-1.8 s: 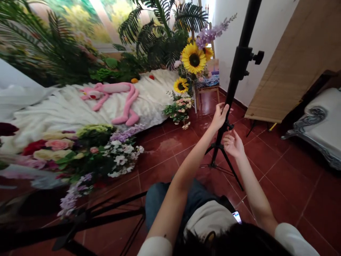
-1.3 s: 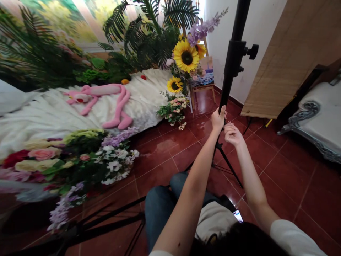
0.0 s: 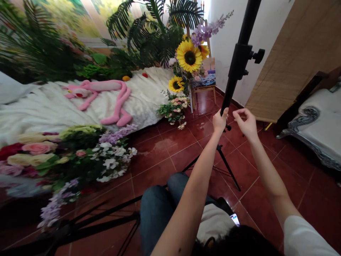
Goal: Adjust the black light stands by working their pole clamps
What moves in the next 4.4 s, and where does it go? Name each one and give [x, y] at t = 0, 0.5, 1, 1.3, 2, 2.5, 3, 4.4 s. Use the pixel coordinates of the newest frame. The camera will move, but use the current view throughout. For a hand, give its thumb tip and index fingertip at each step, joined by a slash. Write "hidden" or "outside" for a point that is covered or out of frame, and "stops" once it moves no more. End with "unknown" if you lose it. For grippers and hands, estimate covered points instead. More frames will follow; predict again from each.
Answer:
black tripod light stand: [229, 95] [230, 93] [226, 106] [225, 110] stops
left hand: [227, 107]/[228, 116] [227, 107]/[227, 116] [233, 115]/[225, 111] [233, 116]/[225, 111] [228, 115]/[225, 110] stops
right hand: [236, 112]/[235, 114] [228, 55]/[226, 65] [223, 72]/[224, 77] [218, 98]/[220, 99] [219, 110]/[223, 108] [229, 123]/[231, 123] [223, 132]/[226, 134] [231, 127]/[239, 129]

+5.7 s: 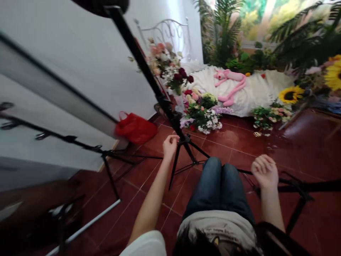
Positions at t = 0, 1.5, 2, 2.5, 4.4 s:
left hand: [178, 135]/[179, 137] [171, 106]/[168, 109] stops
right hand: [265, 156]/[274, 165] [173, 108]/[177, 116] unknown

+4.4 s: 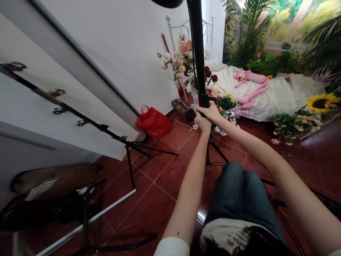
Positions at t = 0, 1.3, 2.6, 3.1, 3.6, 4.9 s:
black tripod light stand: [204, 101] [197, 96] [202, 92] stops
right hand: [194, 107]/[197, 107] [183, 61]/[193, 62] [205, 110]/[208, 112] [212, 112]/[209, 112] [214, 115]/[209, 113] [210, 110]/[214, 113]

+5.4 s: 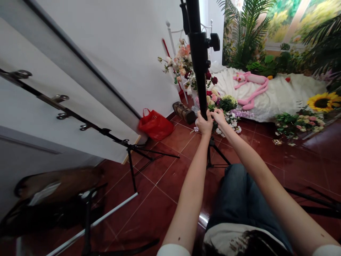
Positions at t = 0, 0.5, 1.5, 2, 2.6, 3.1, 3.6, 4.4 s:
black tripod light stand: [322, 210] [322, 210] [322, 210] [322, 210] outside outside outside outside
black tripod light stand: [202, 97] [202, 98] [211, 98] outside stops
left hand: [206, 110]/[204, 112] [206, 110]/[204, 112] [208, 114]/[204, 113] [319, 156]/[314, 149] outside outside outside outside

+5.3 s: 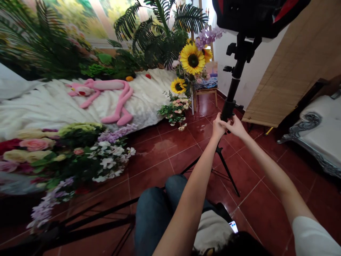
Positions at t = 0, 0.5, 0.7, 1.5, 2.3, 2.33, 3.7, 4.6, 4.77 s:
black tripod light stand: [227, 110] [229, 104] [230, 101] [230, 97] [230, 98] [230, 98] [229, 100] stops
right hand: [220, 121]/[222, 114] [215, 111]/[218, 112] [217, 102]/[220, 104] [218, 72]/[226, 71] [229, 129]/[230, 125] [229, 130]/[230, 126] [229, 128]/[233, 135] [229, 125]/[228, 136] [231, 123]/[229, 139]

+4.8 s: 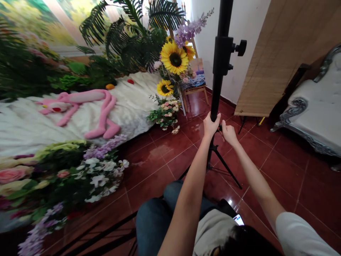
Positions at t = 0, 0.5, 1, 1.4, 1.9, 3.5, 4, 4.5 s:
black tripod light stand: [216, 97] [215, 101] [193, 166] stops
left hand: [220, 113]/[217, 118] [208, 141]/[206, 137] [105, 243]/[108, 238] outside unknown
right hand: [222, 120]/[222, 136] [222, 120]/[221, 138] [226, 123]/[219, 135] [134, 171]/[144, 180] outside unknown

